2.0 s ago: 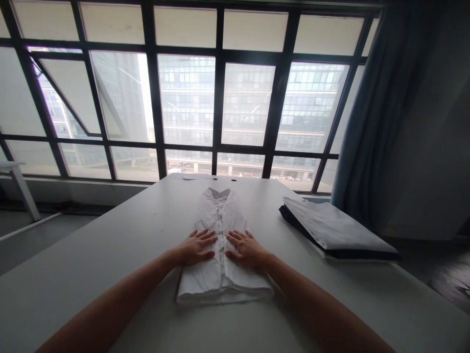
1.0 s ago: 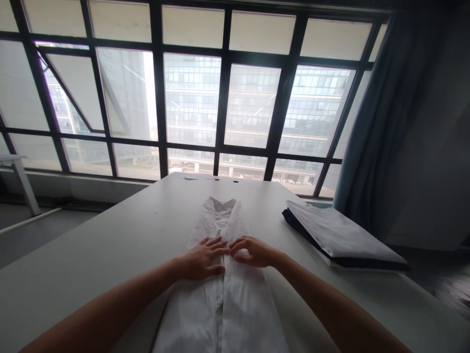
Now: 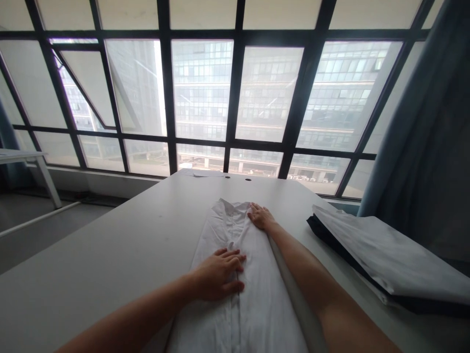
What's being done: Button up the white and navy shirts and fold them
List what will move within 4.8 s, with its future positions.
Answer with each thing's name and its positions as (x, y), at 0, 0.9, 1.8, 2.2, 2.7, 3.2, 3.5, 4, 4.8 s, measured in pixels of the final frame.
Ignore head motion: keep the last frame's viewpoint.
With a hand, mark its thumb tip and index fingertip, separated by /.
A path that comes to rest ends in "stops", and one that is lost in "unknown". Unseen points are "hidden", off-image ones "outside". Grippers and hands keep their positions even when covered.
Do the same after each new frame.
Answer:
white button-up shirt: (236, 273) (235, 265) (238, 262) (236, 257) (238, 265) (245, 251) (246, 257) (249, 259) (256, 278)
left hand: (245, 290)/(246, 277) (229, 231)/(229, 221) unknown
right hand: (249, 213)/(250, 205) (246, 218)/(249, 213) (224, 246)/(222, 230) (227, 250)/(230, 233) (226, 294)/(222, 261) (234, 246)/(232, 232) (244, 280)/(241, 251) (268, 260)/(261, 247) (290, 285)/(278, 267)

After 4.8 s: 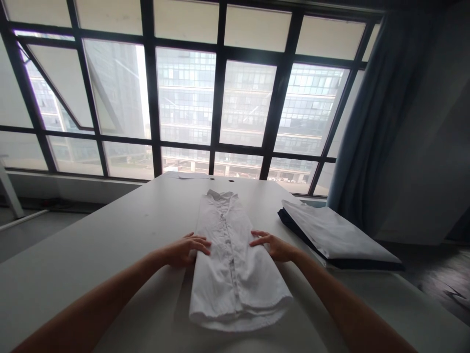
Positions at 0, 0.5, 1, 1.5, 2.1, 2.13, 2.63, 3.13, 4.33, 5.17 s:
white button-up shirt: (231, 255) (228, 221) (224, 247) (227, 244) (227, 251) (227, 250) (224, 249) (224, 240) (232, 241) (318, 225)
right hand: (257, 258)/(249, 247) (252, 215)/(252, 228) (244, 229)/(252, 234) (228, 252)/(227, 238) (236, 256)/(238, 241) (233, 253)/(235, 239) (230, 221)/(235, 214) (227, 253)/(230, 238) (257, 223)/(262, 226) unknown

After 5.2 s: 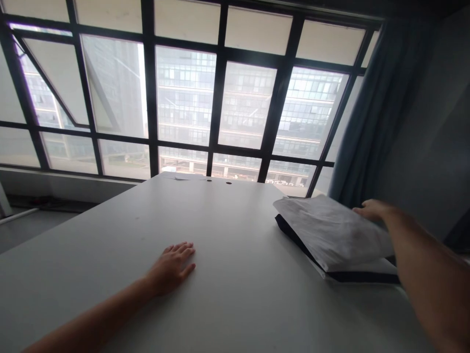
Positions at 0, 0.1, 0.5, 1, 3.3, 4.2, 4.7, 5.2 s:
white button-up shirt: (317, 234) (328, 233) (336, 240) (336, 240) (226, 294) (211, 293) (219, 301) (222, 285)
left hand: (194, 265)/(196, 252) (194, 265)/(196, 253) (207, 246)/(207, 237) (210, 248)/(208, 236) (244, 352)/(263, 340) (151, 222)/(150, 226) (197, 250)/(198, 247) (109, 212)/(114, 206)

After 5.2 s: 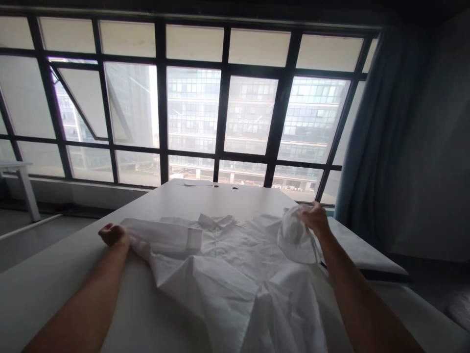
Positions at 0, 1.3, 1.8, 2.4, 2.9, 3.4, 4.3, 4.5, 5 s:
white button-up shirt: (231, 275) (214, 281) (214, 286) stops
left hand: (134, 212)/(137, 207) (197, 228)/(193, 228) (196, 219)/(193, 232) (203, 231)/(197, 238) (191, 222)/(190, 225) (192, 230)/(194, 232) (209, 234)/(212, 233) (207, 237)/(209, 235) (206, 229)/(206, 232)
right hand: (302, 205)/(304, 201) (219, 228)/(221, 227) (227, 223)/(221, 217) (219, 231)/(220, 226) (232, 216)/(231, 215) (216, 224)/(212, 223) unknown

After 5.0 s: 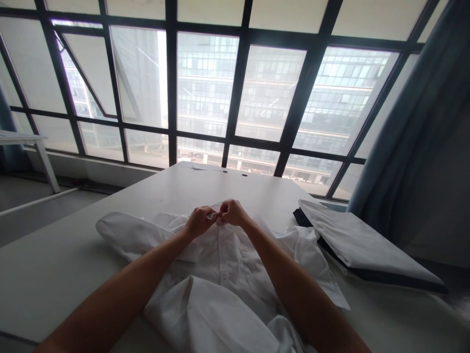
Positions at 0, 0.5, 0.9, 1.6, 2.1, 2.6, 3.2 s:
left hand: (216, 214)/(216, 217) (215, 208)/(213, 211) (210, 217)/(220, 213) (223, 232)/(223, 234) (219, 230)/(219, 231) (221, 231)/(220, 233) (220, 232)/(223, 234)
right hand: (221, 215)/(220, 215) (219, 217)/(216, 219) (234, 203)/(230, 203) (228, 232)/(225, 232) (227, 230)/(223, 230) (222, 225)/(229, 233) (226, 231)/(230, 238)

